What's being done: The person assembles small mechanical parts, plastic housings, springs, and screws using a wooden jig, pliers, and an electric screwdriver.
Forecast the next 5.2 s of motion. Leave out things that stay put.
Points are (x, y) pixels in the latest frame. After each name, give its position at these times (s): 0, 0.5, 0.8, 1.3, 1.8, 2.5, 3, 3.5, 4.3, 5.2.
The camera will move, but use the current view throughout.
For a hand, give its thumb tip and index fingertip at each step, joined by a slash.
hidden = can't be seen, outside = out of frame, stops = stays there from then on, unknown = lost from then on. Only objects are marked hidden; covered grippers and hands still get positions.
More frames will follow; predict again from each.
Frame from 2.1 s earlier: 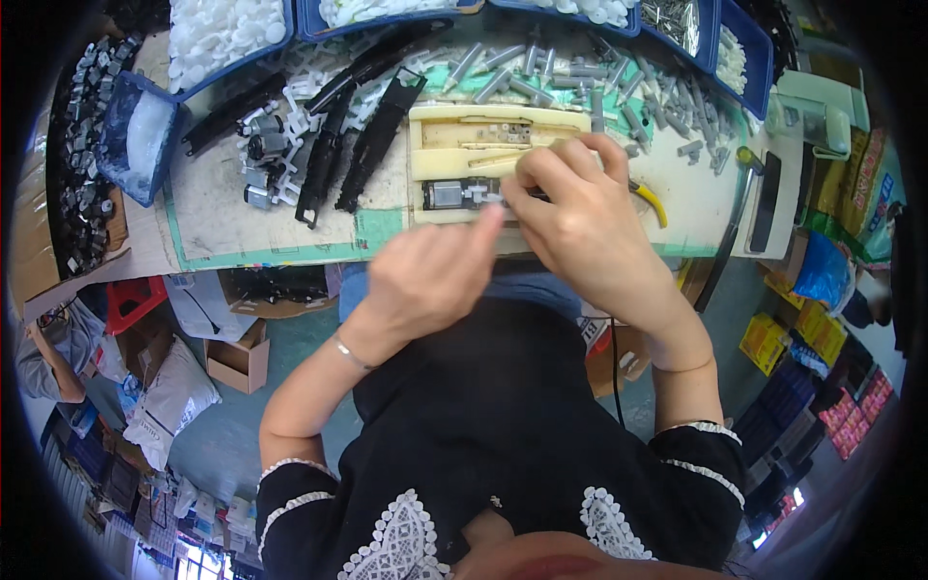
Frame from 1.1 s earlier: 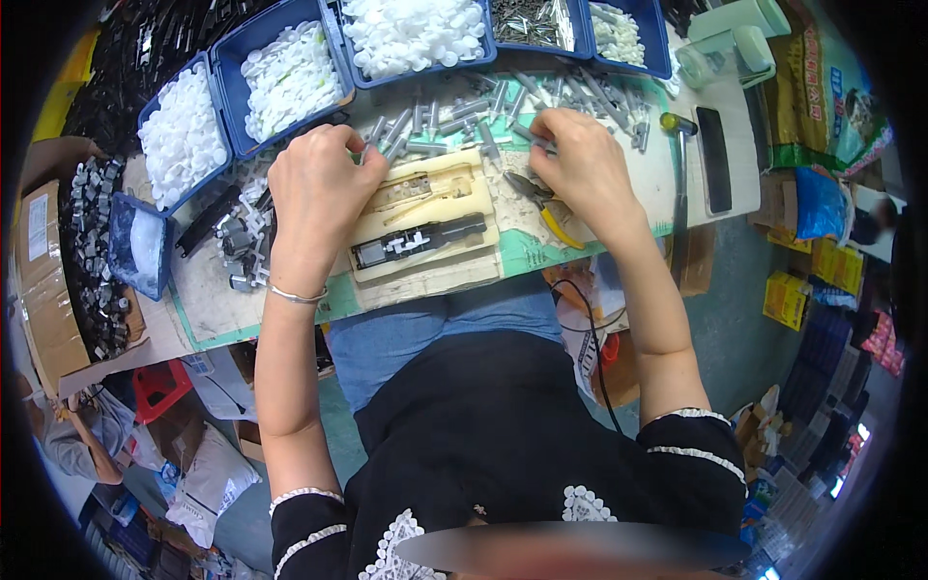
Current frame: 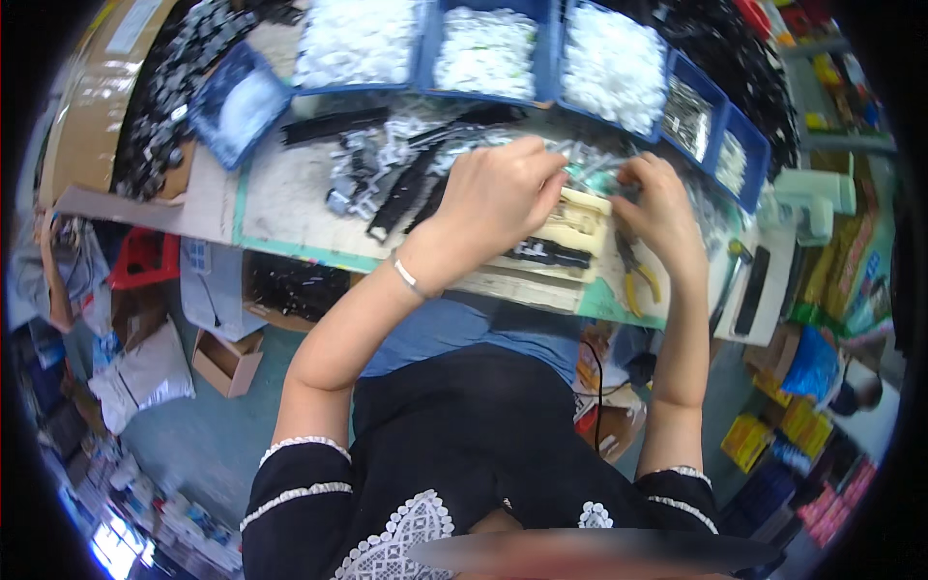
grey cylindrical damper: (622, 184) (610, 187) (525, 192) (496, 222) (519, 249) (533, 239) (547, 217) (577, 198) (554, 187) (572, 255)
white plastic cross link: hidden hidden hidden hidden hidden hidden (399, 120) (368, 122) (309, 128) (527, 247)
left hand: (554, 178)/(552, 167) (328, 163)/(327, 150) (327, 162)/(322, 160) (480, 239)/(484, 215) (498, 251)/(504, 235) (434, 196)/(433, 167) (387, 135)/(386, 120) (210, 130)/(214, 123) (280, 139)/(284, 125) (494, 261)/(509, 239)
right hand: (618, 200)/(626, 183) (618, 205)/(617, 187) (524, 218)/(529, 189) (492, 238)/(481, 200) (522, 260)/(530, 203) (549, 249)/(545, 226) (542, 240)/(550, 208) (564, 218)/(576, 180) (537, 217)/(546, 171) (582, 289)/(594, 262)

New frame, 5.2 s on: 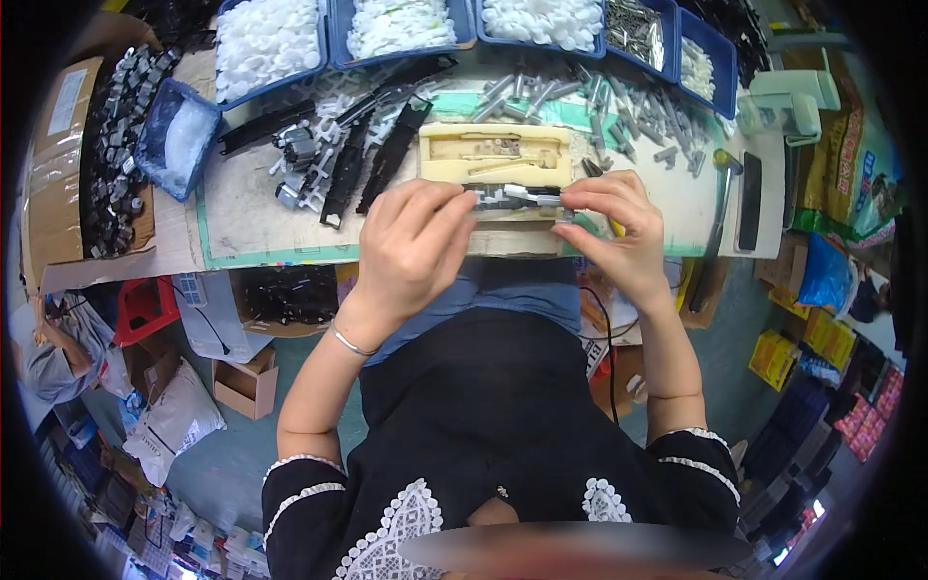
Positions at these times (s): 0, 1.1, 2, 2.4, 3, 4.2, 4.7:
small yellow-faced hammer: (725, 196) (725, 196) (725, 196) (725, 196) (732, 173) (579, 229) (601, 204)
black plastic housing cover: hidden hidden (500, 271) (544, 297) (507, 193) (524, 203) (524, 207)
left hand: (458, 221)/(466, 195) (361, 129)/(362, 112) (513, 228)/(517, 203) (518, 287)/(539, 258) (457, 212)/(461, 180) (487, 212)/(491, 194) (496, 214)/(500, 187)
right hand: (560, 231)/(566, 200) (576, 187)/(580, 167) (544, 234)/(542, 205) (540, 287)/(546, 236) (732, 183)/(740, 174) (571, 230)/(568, 187) (603, 210)/(603, 202)

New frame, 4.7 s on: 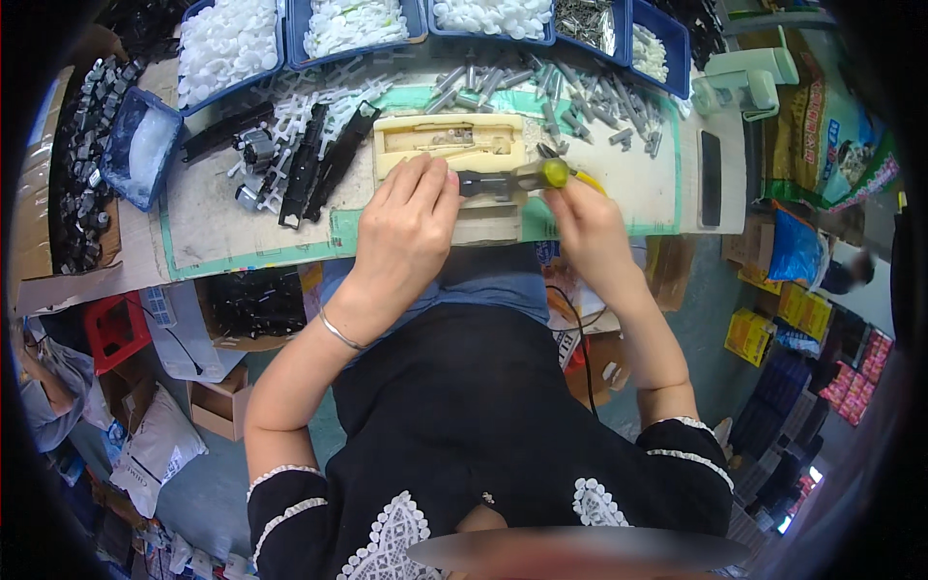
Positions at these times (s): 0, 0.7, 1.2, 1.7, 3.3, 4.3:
yellow-handled pliers: (579, 175) (579, 175) (579, 175) (579, 175) (503, 278) (580, 185)
small yellow-faced hammer: (555, 181) (455, 177) (409, 159) (690, 157) (683, 175) (683, 175)
black plastic latch housing: (473, 190) (473, 190) (473, 190) (468, 187) (461, 299) hidden
black plastic housing cover: (476, 184) (397, 191) (397, 191) (492, 176) (436, 300) hidden
left hand: (450, 201)/(452, 173) (455, 253)/(455, 247) (446, 250)/(456, 240) (444, 206)/(452, 168) (442, 310)/(451, 284) (249, 288)/(245, 294)
right hand: (558, 187)/(557, 180) (453, 206)/(438, 167) (433, 169)/(422, 141) (689, 158)/(694, 166) (504, 281)/(519, 270) outside

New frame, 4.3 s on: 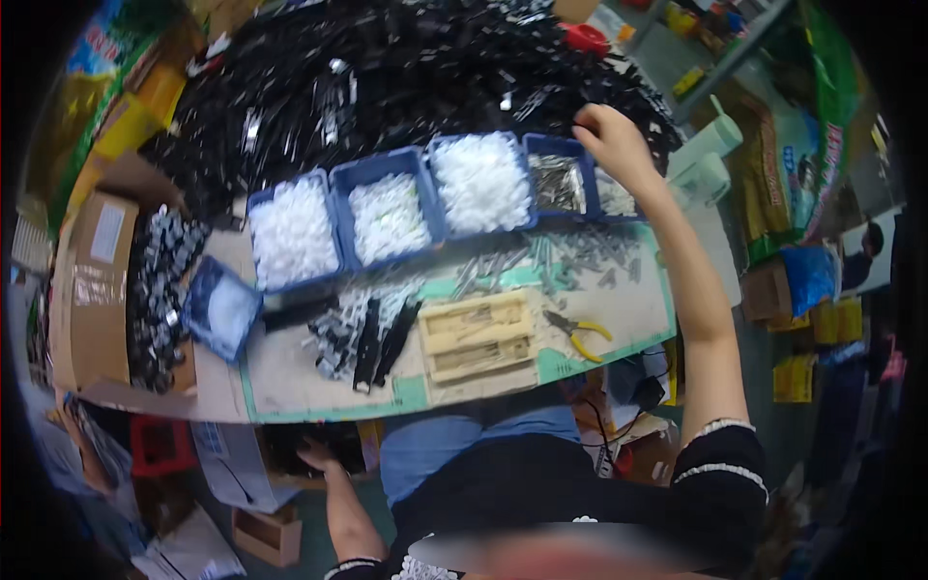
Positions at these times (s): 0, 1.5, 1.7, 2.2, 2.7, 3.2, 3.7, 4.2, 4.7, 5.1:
grey metal latch block: hidden hidden hidden (331, 358) (384, 377) (453, 397) (447, 365) hidden hidden hidden
left hand: (301, 434)/(296, 439) (457, 382)/(454, 358) (461, 384)/(451, 351) (347, 356)/(321, 343) (347, 348)/(329, 328) (471, 402)/(461, 379) (456, 384)/(441, 359) (460, 362)/(456, 351) (456, 345)/(443, 354) (492, 358)/(476, 362)
right hand: (583, 140)/(585, 132) (498, 346)/(506, 338) (497, 339)/(511, 336) (405, 347)/(389, 329) (349, 331)/(348, 314) (477, 408)/(456, 382) (475, 366)/(465, 355) (471, 343)/(469, 336) (458, 340)/(460, 327) (519, 284)/(516, 272)

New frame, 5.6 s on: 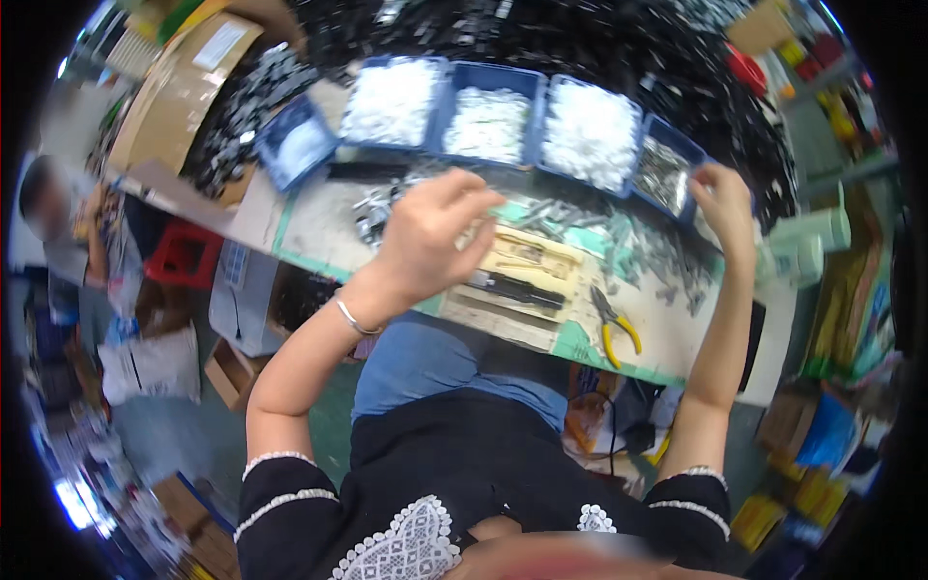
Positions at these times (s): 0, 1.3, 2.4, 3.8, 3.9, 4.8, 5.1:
small white plastic piece: hidden (538, 187) (499, 292) stops
small white plastic lever: hidden hidden hidden hidden hidden (518, 260) (502, 337)
thin metal pin: hidden hidden hidden hidden hidden (521, 259) (504, 341)
left hand: (486, 220)/(498, 202) (533, 187)/(539, 174) (480, 322)/(484, 311) (490, 115)/(487, 110) (487, 109)/(485, 104) (505, 274)/(509, 265) (495, 350)/(495, 340)
right hand: (694, 184)/(697, 178) (646, 180)/(650, 181) (514, 304)/(519, 295) (661, 169)/(671, 173) (668, 166)/(676, 172) (533, 284)/(537, 280) (517, 349)/(514, 339)

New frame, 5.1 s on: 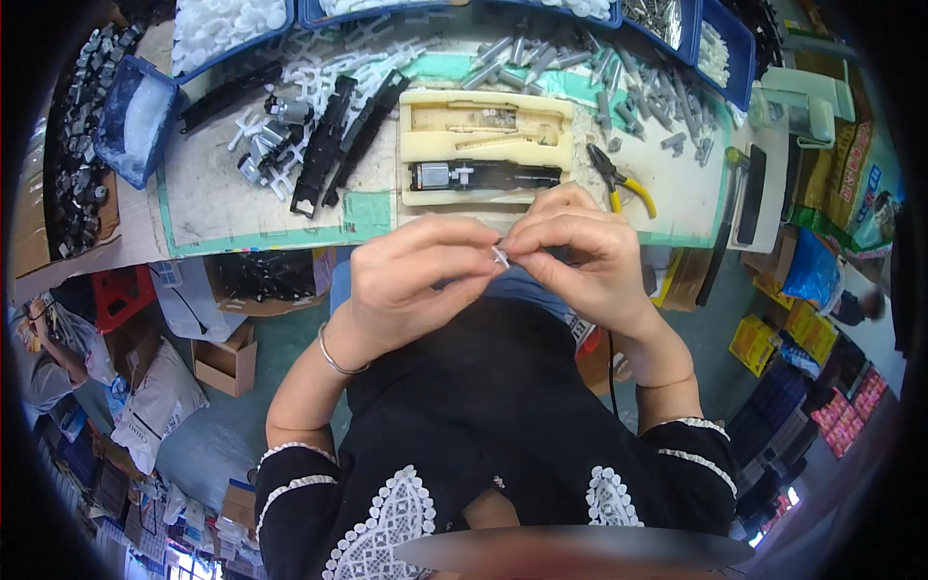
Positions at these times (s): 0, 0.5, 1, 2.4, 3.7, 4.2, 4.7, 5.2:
small white plastic lever: (500, 257) (482, 181) (474, 173) (476, 178) (476, 178) hidden hidden hidden
small white plastic cam: hidden hidden hidden (318, 55) (495, 241) (488, 177) stops
thin metal pin: hidden hidden hidden (660, 24) (501, 241) hidden hidden hidden
left hand: (489, 267)/(487, 259) (473, 229)/(475, 213) (479, 230)/(481, 189) (327, 65)/(316, 69) (489, 248)/(482, 184) (471, 218)/(476, 186) (474, 224)/(484, 191) (475, 230)/(492, 194)
right hand: (518, 257)/(512, 248) (500, 200)/(499, 189) (512, 194)/(504, 178) (662, 30)/(661, 18) (520, 256)/(515, 241) (510, 191)/(514, 182) (510, 186)/(518, 182) (526, 191)/(516, 167)

